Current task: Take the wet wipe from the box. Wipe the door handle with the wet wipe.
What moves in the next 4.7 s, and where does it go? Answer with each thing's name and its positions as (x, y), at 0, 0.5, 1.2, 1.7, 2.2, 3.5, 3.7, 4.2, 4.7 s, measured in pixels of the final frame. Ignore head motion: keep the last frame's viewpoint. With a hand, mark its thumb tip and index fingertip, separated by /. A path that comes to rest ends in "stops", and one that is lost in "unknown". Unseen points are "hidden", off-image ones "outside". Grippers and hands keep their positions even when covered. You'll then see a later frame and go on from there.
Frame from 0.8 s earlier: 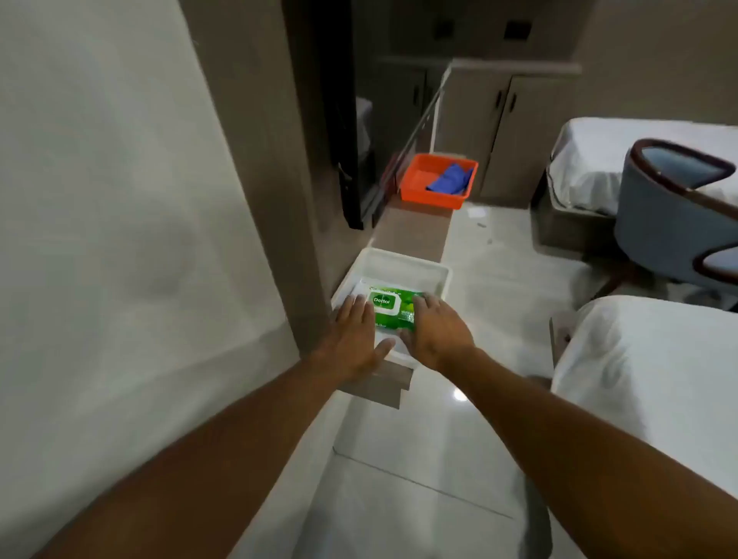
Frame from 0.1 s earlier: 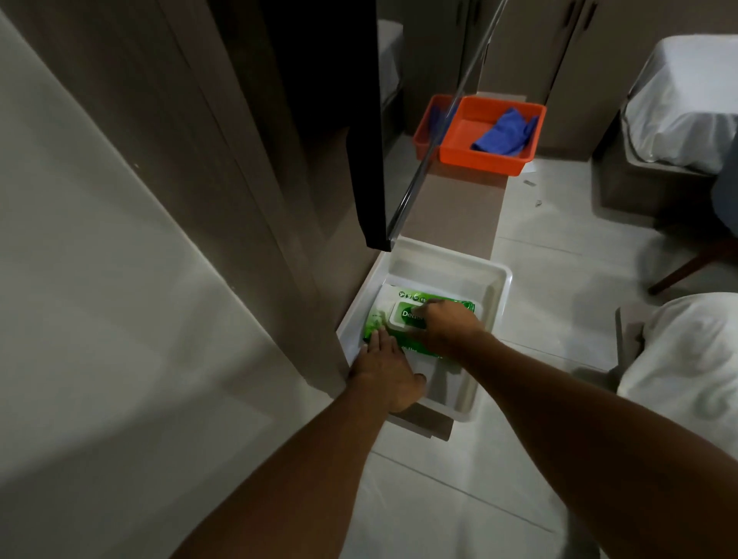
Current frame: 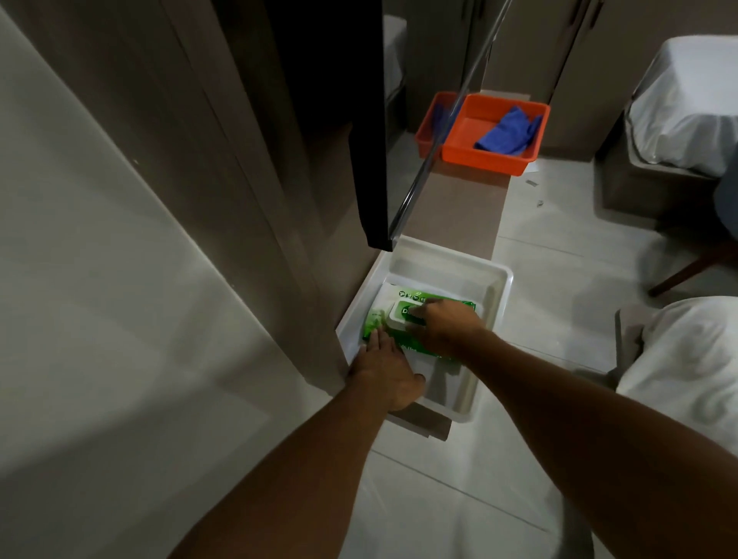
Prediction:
white wet wipe: hidden hidden (433, 293) (314, 469) hidden hidden hidden hidden hidden
green wet wipe pack with white flip lid: (420, 319) (415, 326) (414, 333) (418, 380) hidden hidden hidden hidden hidden
left hand: (420, 374)/(390, 328) (420, 375)/(389, 328) (420, 379)/(386, 335) (308, 486)/(285, 453) unknown
right hand: (404, 322)/(412, 315) (405, 309)/(420, 310) (447, 293)/(448, 298) (323, 441)/(313, 430) unknown

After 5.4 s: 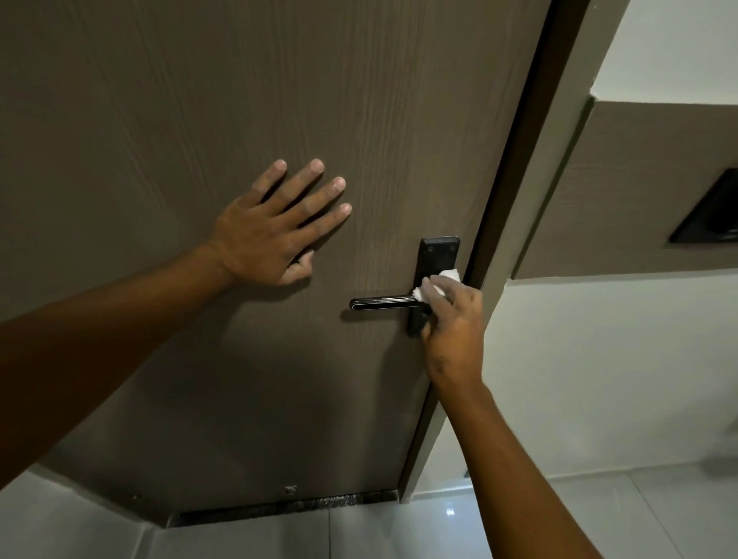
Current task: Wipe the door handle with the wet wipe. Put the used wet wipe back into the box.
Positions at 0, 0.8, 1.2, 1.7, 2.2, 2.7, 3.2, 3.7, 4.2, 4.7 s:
white wet wipe: (438, 285) (386, 300) (361, 291) (439, 287) (348, 307) (348, 341) (578, 333) outside outside outside
left hand: (312, 242)/(343, 191) (309, 243)/(340, 195) (309, 242)/(343, 193) (312, 242)/(344, 192) (311, 242)/(344, 195) (324, 267)/(334, 214) (563, 336)/(565, 324) outside outside outside
right hand: (427, 311)/(429, 280) (393, 304)/(395, 295) (359, 310)/(357, 293) (444, 287)/(444, 272) (352, 320)/(348, 305) (355, 341)/(347, 323) (589, 323)/(556, 315) outside outside outside

